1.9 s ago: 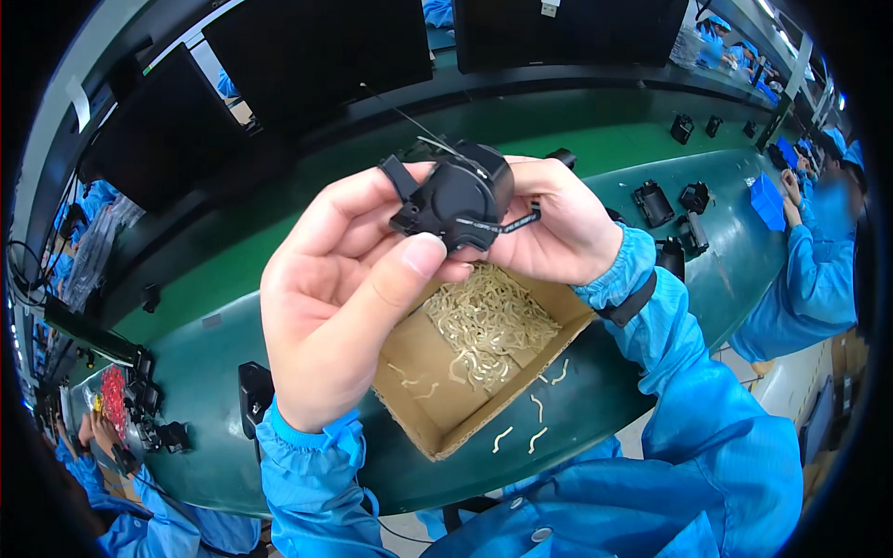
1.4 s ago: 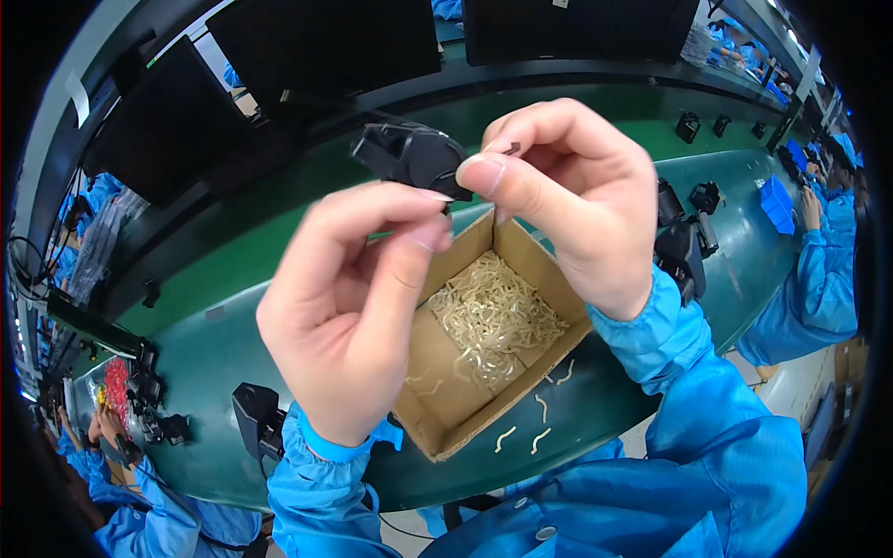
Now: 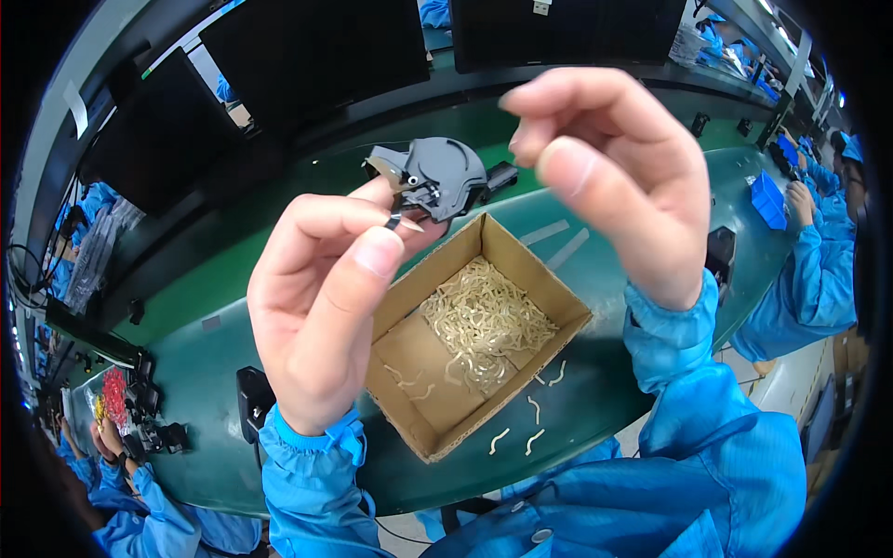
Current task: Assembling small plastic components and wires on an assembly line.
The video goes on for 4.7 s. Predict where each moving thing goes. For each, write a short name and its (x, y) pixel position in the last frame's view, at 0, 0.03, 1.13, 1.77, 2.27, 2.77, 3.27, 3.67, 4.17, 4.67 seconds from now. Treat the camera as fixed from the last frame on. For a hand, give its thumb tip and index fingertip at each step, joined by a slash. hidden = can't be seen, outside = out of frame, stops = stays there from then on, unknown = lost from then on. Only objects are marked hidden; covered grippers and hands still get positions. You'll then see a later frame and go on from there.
black plastic housing with wires: (435, 179) (436, 177) (431, 171) (429, 193) (432, 210) (406, 225) (388, 250) (394, 236) (467, 124) (432, 187)
black plastic housing with wires: (673, 126) (673, 126) (673, 126) (673, 126) (673, 126) (673, 126) (673, 126) (673, 126) (673, 126) (540, 128)
left hand: (374, 246)/(383, 226) (390, 250)/(396, 227) (342, 235)/(365, 213) (430, 253)/(369, 153) (454, 276)/(398, 182) (402, 288)/(348, 178) (424, 306)/(387, 237) (379, 272)/(370, 173) (368, 236)/(352, 161) (382, 239)/(400, 208)
right hand: (557, 169)/(518, 105) (539, 190)/(508, 116) (513, 212)/(496, 162) (491, 239)/(494, 188) (495, 205)/(503, 179) (452, 275)/(466, 160) (438, 322)/(457, 189) (448, 294)/(459, 153) (464, 146)/(476, 114) (536, 138)/(539, 98)

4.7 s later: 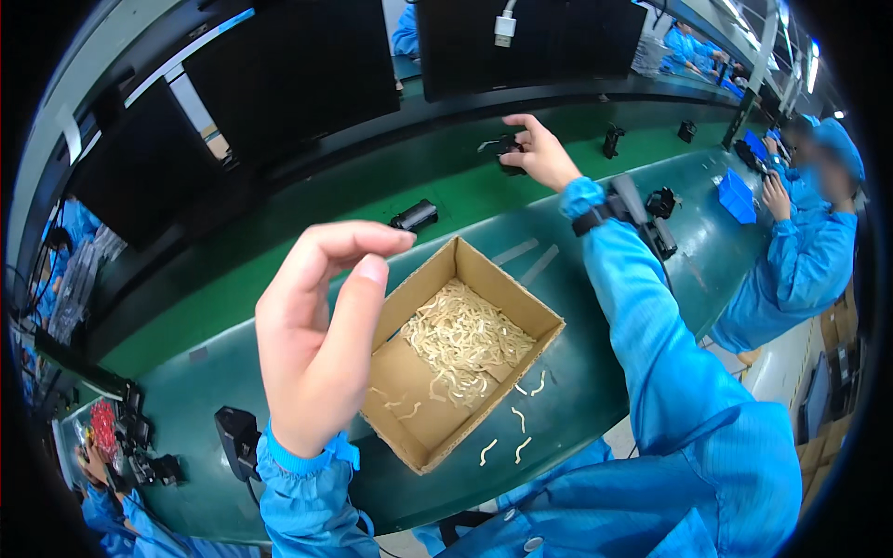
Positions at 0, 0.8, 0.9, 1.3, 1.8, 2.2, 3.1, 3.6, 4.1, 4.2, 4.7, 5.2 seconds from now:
black plastic housing with wires: (511, 152) (365, 230) (365, 224) (371, 233) (363, 220) (380, 232) (421, 234) (403, 217) (413, 224) (417, 228) (413, 234) (395, 247)
left hand: (372, 265)/(387, 236) (346, 240)/(331, 176) (359, 249)/(333, 180) (378, 257)/(330, 208) (374, 252)/(359, 232) (354, 275)/(396, 250) (394, 270)/(404, 258) (415, 299)/(372, 243) (421, 287)/(341, 207) (427, 290)/(352, 212) (419, 293)/(363, 226) (338, 299)/(336, 219)
right hand: (507, 161)/(509, 122) (443, 267)/(443, 216) (444, 246)/(449, 212) (448, 240)/(452, 187) (444, 224)/(439, 196) (447, 238)/(428, 228) (521, 134)/(487, 134) (448, 246)/(434, 182) (467, 237)/(458, 212) (467, 231)/(458, 207) (464, 227)/(468, 208) (409, 338)/(426, 188)

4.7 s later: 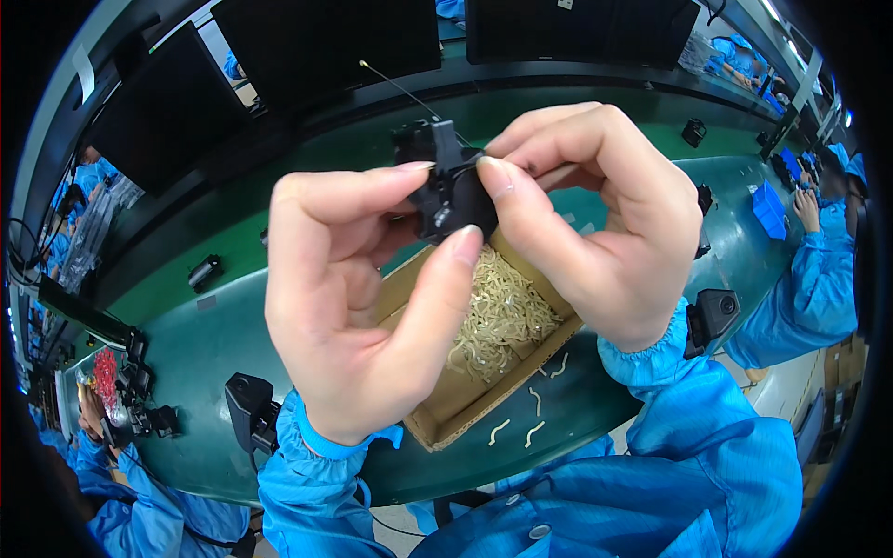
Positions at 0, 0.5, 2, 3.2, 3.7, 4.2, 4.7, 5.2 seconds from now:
black plastic housing with wires: (449, 188) (430, 199) (547, 148) hidden hidden hidden hidden hidden
black plastic housing with wires: (646, 125) (646, 125) (646, 125) (415, 140) (416, 139) (432, 148) (479, 156) (446, 120)
beige adhesive backing strip: hidden hidden hidden hidden hidden (446, 205) (507, 139) (464, 159)
left hand: (458, 246)/(404, 160) (367, 238)/(372, 152) (387, 202)/(412, 161) (387, 204)/(325, 130) (407, 202)/(407, 162) (399, 229)/(429, 190) (402, 244)/(442, 229) (383, 232)/(413, 226)
right hand: (514, 180)/(522, 159) (440, 297)/(481, 126) (547, 149)/(541, 115) (461, 209)/(478, 80) (487, 183)/(500, 148) (469, 212)/(466, 172) (581, 110)/(538, 106) (504, 163)/(497, 132)

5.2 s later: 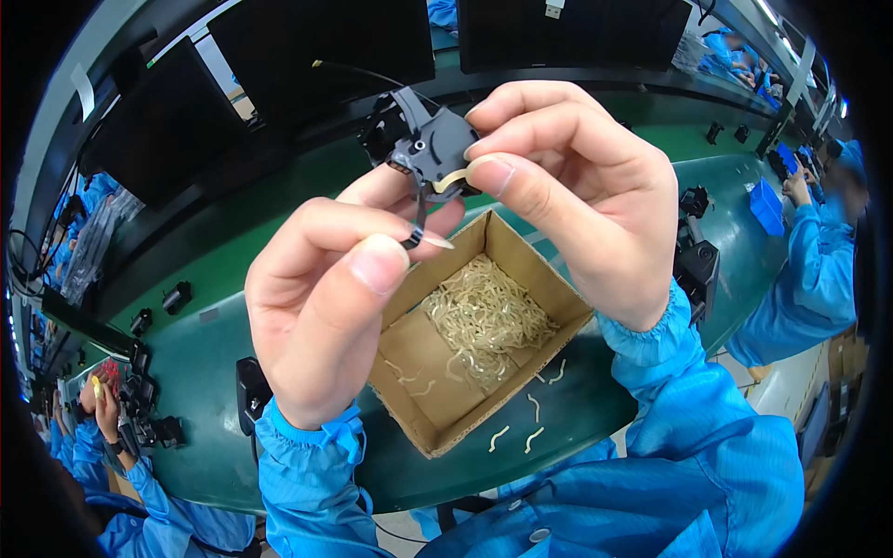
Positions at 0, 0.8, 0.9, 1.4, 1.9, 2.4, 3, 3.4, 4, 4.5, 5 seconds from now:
black plastic housing with wires: (430, 145) (429, 146) (425, 152) (424, 157) (415, 178) (443, 194) (419, 204) (416, 217) (426, 213) (559, 123) hidden
black plastic housing with wires: (660, 141) (660, 141) (660, 141) (660, 141) (660, 141) (660, 141) (660, 141) (660, 141) (660, 141) (660, 141) (466, 156)
beige adhesive backing strip: (452, 179) (485, 131) (503, 115) hidden hidden hidden hidden hidden hidden hidden hidden
left hand: (373, 257)/(402, 249) (354, 258)/(386, 254) (340, 253)/(374, 252) (376, 261)/(361, 178) (410, 242)/(358, 150) (448, 261)/(403, 176) (376, 252)/(345, 161) (409, 280)/(396, 206) (368, 257)/(368, 169) (326, 210)/(341, 146) (351, 198)/(375, 157)
right hand: (492, 181)/(484, 150) (537, 139)/(521, 134) (554, 124)/(539, 122) (475, 220)/(487, 157) (484, 212)/(491, 180) (490, 190)/(505, 171) (432, 295)/(447, 126) (426, 307)/(460, 155) (436, 289)/(460, 157) (551, 137)/(568, 116) (488, 160)/(476, 105)

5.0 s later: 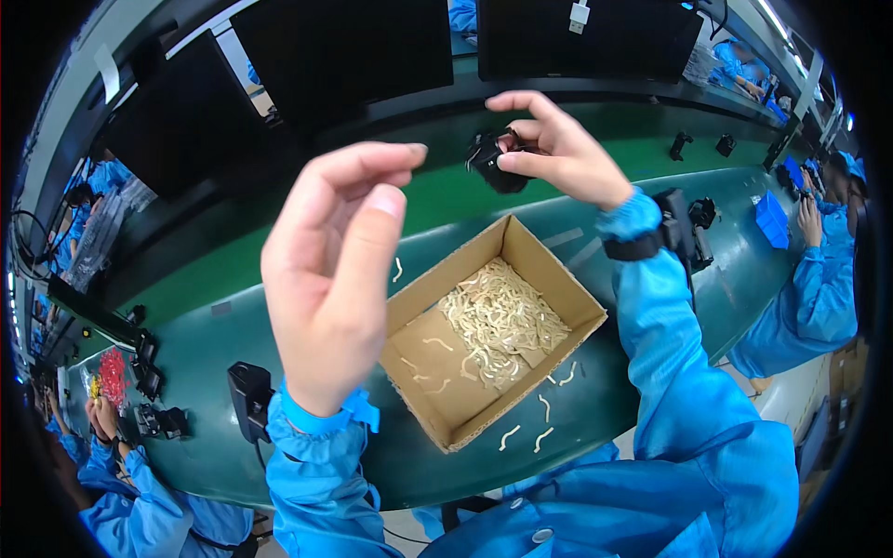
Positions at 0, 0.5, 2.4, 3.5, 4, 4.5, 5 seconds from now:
black plastic housing with wires: (500, 160) (545, 230) (487, 203) (463, 177) (502, 197) (494, 198) (459, 215)
left hand: (392, 192)/(413, 156) (467, 246)/(473, 182) (497, 283)/(497, 264) (437, 216)/(404, 141) (485, 250)/(447, 165) (465, 252)/(431, 173) (419, 245)/(409, 163)
right hand: (508, 166)/(498, 112) (556, 251)/(499, 128) (540, 232)/(527, 209) (499, 225)/(506, 164) (523, 185)/(524, 167) (505, 201)/(519, 142) (457, 302)/(499, 132)

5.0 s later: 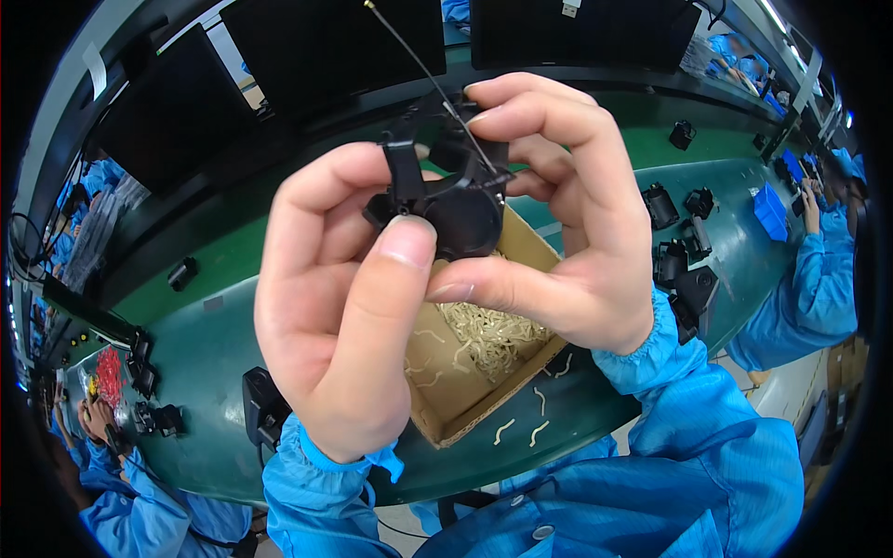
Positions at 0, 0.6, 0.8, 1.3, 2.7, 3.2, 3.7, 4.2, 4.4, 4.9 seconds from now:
black plastic housing with wires: (446, 195) (438, 198) (441, 194) (450, 186) hidden hidden hidden hidden hidden (405, 175)
black plastic housing with wires: hidden hidden hidden hidden (504, 161) (420, 137) (481, 173) (463, 175) (450, 184) (526, 176)
beige adhesive backing strip: hidden hidden hidden hidden hidden hidden hidden (483, 212) (490, 198) (504, 168)
left hand: (406, 230)/(397, 145) (452, 248)/(456, 189) (427, 215)/(435, 156) (407, 224)/(405, 140) (508, 231)/(489, 166) (384, 173)/(390, 129) (453, 217)/(454, 174) (449, 243)/(471, 210) (473, 260)/(470, 241) (451, 275)/(436, 256)
right hand: (448, 293)/(493, 112) (445, 289)/(484, 159) (447, 281)/(489, 130) (447, 259)/(487, 125) (506, 162)/(509, 129) (476, 198)/(480, 110) (527, 178)/(539, 142) (514, 237)/(494, 189) (518, 237)/(497, 197) (540, 152)/(509, 146)

